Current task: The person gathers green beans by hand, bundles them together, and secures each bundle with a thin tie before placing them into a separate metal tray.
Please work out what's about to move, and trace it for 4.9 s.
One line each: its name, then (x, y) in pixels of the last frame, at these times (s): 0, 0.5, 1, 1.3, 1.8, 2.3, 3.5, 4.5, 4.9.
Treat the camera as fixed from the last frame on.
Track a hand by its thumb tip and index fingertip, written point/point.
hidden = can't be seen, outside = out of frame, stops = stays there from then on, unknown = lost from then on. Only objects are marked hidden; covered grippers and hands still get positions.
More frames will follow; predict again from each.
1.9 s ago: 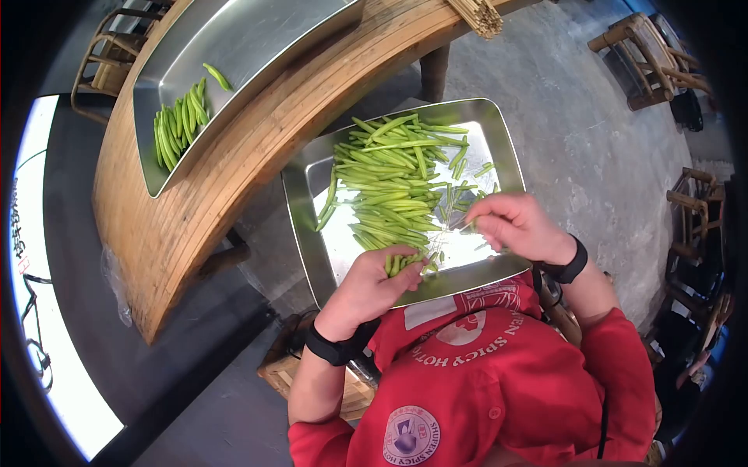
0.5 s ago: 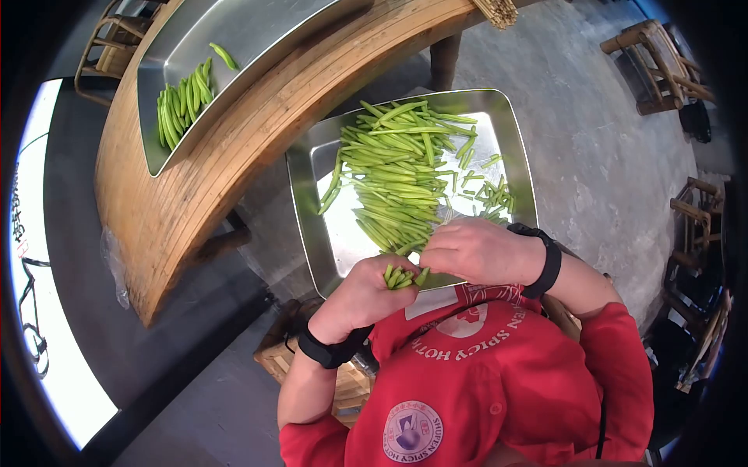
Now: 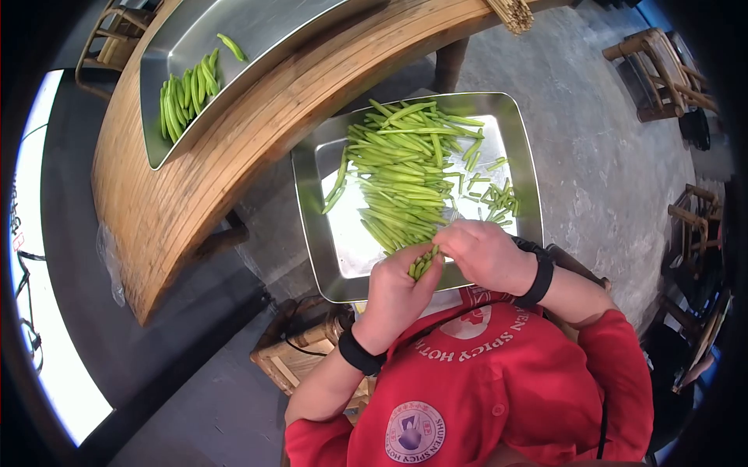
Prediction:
bunch of green beans: (421, 265) (416, 266) (364, 257) (388, 244) (401, 234) (405, 246) (402, 255) (374, 261) (367, 265)
left hand: (437, 262)/(431, 252) (438, 272)/(447, 263) (389, 259)/(388, 254) (390, 235)/(388, 223) (420, 233)/(416, 221) (427, 253)/(431, 243) (411, 260)/(404, 247) (396, 266)/(398, 261) (388, 265)/(389, 262)
right hand: (447, 253)/(439, 244) (462, 246)/(456, 243) (430, 240)/(434, 237) (432, 241)/(429, 235) (431, 226)/(425, 214) (457, 233)/(447, 231) (432, 255)/(424, 248) (479, 215)/(469, 206) (414, 216)/(412, 212)

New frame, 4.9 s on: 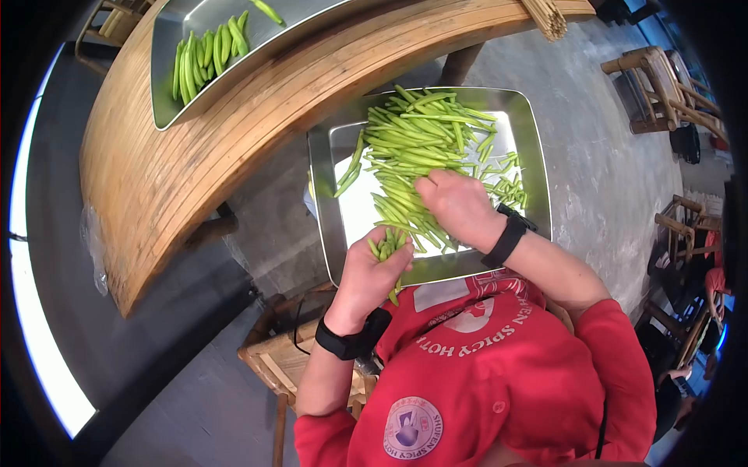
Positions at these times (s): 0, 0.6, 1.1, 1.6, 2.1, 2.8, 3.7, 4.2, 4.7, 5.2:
bunch of green beans: (388, 248) (419, 243) (427, 244) (420, 261) (379, 249) (416, 248) (405, 234) (414, 236) (410, 228) (388, 235)
left hand: (410, 248)/(410, 245) (439, 250)/(434, 247) (450, 248)/(443, 240) (438, 271)/(440, 263) (402, 249)/(403, 243) (430, 255)/(426, 246) (430, 241)/(430, 232) (432, 246)/(432, 238) (431, 236)/(430, 230) (410, 241)/(406, 231)
right hand: (432, 202)/(430, 198) (452, 246)/(449, 240) (454, 234)/(449, 228) (483, 242)/(474, 235) (431, 223)/(429, 222) (453, 253)/(445, 244) (476, 210)/(470, 204) (445, 236)/(444, 229) (455, 211)/(459, 210) (444, 218)/(445, 215)

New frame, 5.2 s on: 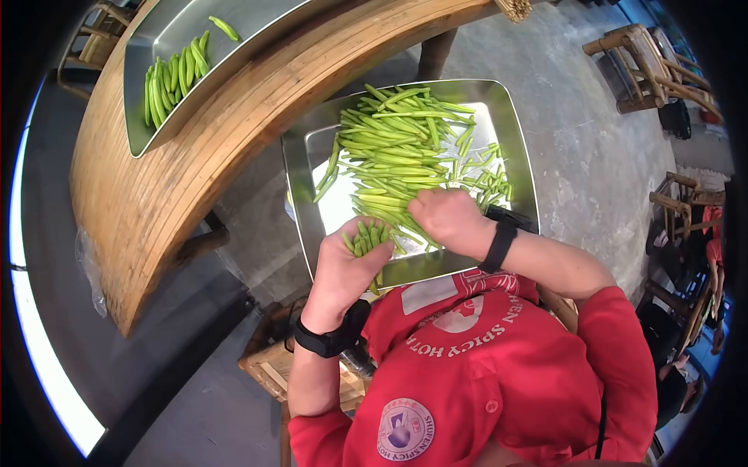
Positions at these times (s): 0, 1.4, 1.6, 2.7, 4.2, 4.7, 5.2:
bunch of green beans: (367, 241) (402, 249) (380, 253) (399, 246) (409, 245) (405, 246) (366, 248)
left hand: (390, 245)/(385, 235) (426, 258)/(425, 241) (401, 262)/(400, 245) (420, 251)/(417, 238) (430, 258)/(427, 242) (429, 257)/(426, 240) (390, 252)/(384, 240)
right hand: (425, 217)/(427, 214) (460, 227)/(452, 222) (491, 205)/(481, 200) (437, 248)/(436, 240) (442, 244)/(436, 234) (442, 241)/(442, 236) (430, 225)/(438, 221)

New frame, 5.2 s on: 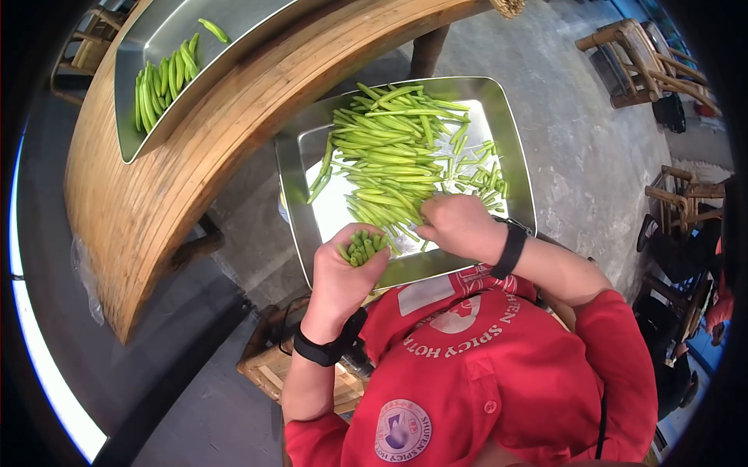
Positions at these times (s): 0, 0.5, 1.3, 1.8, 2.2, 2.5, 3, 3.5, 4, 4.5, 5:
bunch of green beans: (361, 249) (399, 245) (402, 235) (401, 258) (403, 256) (406, 252) (350, 262) (67, 156) (158, 96) stops
left hand: (386, 252)/(379, 240) (404, 251)/(399, 236) (426, 240)/(419, 219) (424, 274)/(424, 253) (429, 270)/(425, 249) (433, 266)/(429, 244) (380, 274)/(373, 250) (78, 119)/(83, 120) (183, 64)/(150, 76) (343, 215)/(347, 201) (373, 206)/(376, 200)
right hand: (426, 224)/(433, 220) (433, 246)/(434, 240) (433, 217)/(428, 213) (463, 230)/(454, 226) (447, 254)/(437, 241) (448, 242)/(451, 236) (474, 203)/(488, 206) (485, 218)/(482, 211) (497, 203)/(490, 191) (457, 228)/(451, 220) (429, 207)/(422, 200)

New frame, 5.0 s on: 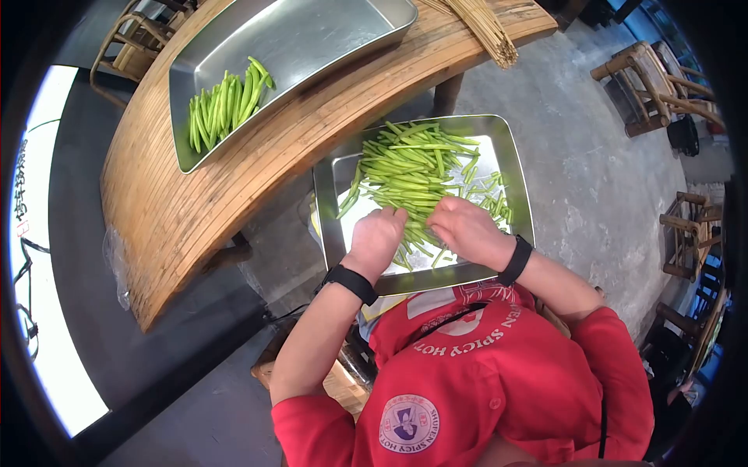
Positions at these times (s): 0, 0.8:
left hand: (391, 229)/(394, 224) (406, 270)/(402, 263)
right hand: (438, 232)/(432, 225) (442, 259)/(433, 251)

